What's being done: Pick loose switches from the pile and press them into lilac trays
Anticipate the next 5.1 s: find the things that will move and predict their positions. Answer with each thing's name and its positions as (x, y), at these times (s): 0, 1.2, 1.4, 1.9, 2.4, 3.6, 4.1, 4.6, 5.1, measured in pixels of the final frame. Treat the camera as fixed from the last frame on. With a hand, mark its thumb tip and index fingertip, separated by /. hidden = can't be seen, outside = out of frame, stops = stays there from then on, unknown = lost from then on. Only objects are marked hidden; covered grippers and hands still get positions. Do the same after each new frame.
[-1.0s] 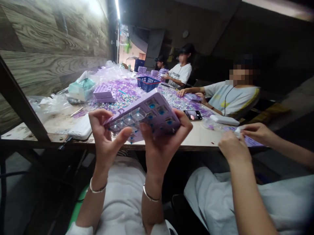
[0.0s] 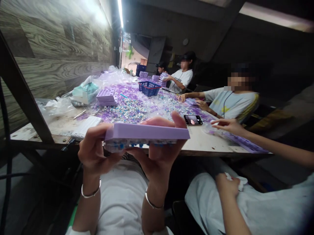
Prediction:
lilac tray with blue switches: (145, 135) (94, 111) (95, 111) (97, 111) (105, 114) (113, 117) (114, 118) (112, 118) (115, 118)
left hand: (124, 150)/(110, 128) (77, 109)/(85, 107) (79, 109)/(85, 108) (83, 109)/(88, 107) (94, 108)/(97, 103) (103, 109)/(106, 110) (104, 110)/(106, 111) (101, 110)/(104, 110) (106, 110)/(108, 111)

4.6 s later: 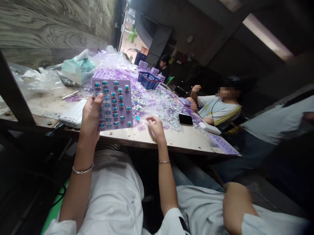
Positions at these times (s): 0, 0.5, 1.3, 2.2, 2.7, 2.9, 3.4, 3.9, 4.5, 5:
lilac tray with blue switches: (113, 104) (117, 105) (113, 104) (118, 106) (118, 106) (118, 105) (118, 105) (130, 112) (147, 126) (160, 127)
small clear switch piece: hidden hidden hidden hidden hidden hidden (149, 123) (167, 110) (155, 118) (159, 122)
left hand: (103, 92)/(105, 94) (110, 94)/(109, 96) (104, 92)/(106, 93) (110, 93)/(112, 93) (111, 94)/(111, 94) (111, 94)/(111, 95) (111, 93)/(111, 94) (120, 99)/(118, 103) (143, 114)/(139, 108) (151, 121)/(145, 110)
right hand: (145, 118)/(145, 119) (145, 117)/(146, 119) (148, 120)/(148, 119) (154, 123)/(155, 121) (151, 126)/(151, 124) (150, 126)/(151, 125) (148, 123)/(149, 124) (174, 107)/(172, 106) (157, 120)/(159, 117) (159, 126)/(165, 126)

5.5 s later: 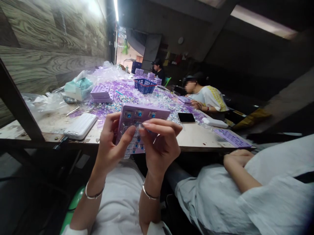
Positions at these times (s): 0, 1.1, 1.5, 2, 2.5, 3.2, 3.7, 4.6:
lilac tray with blue switches: (141, 129) (136, 127) (134, 126) (135, 125) (134, 130) (135, 128) (134, 129) (107, 157)
left hand: (135, 127)/(130, 118) (130, 132)/(122, 118) (129, 129)/(121, 121) (129, 133)/(118, 119) (129, 140)/(115, 119) (127, 134)/(120, 121) (129, 135)/(122, 126) (103, 150)/(102, 143)
right hand: (144, 127)/(143, 128) (133, 126)/(148, 118) (131, 123)/(145, 119) (129, 128)/(148, 117) (126, 132)/(148, 123) (129, 131)/(148, 122) (132, 128)/(148, 120) (112, 146)/(111, 145)

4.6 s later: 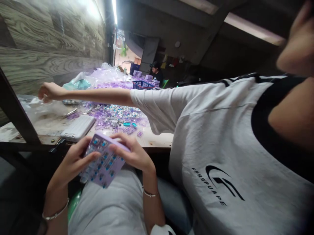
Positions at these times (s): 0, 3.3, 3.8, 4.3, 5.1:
lilac tray with blue switches: (104, 160) hidden (106, 175) (108, 176) (112, 176)

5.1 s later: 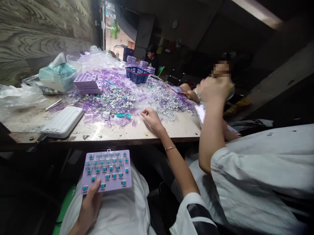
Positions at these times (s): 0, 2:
right hand: (139, 112)/(142, 114) (131, 110)/(134, 110)

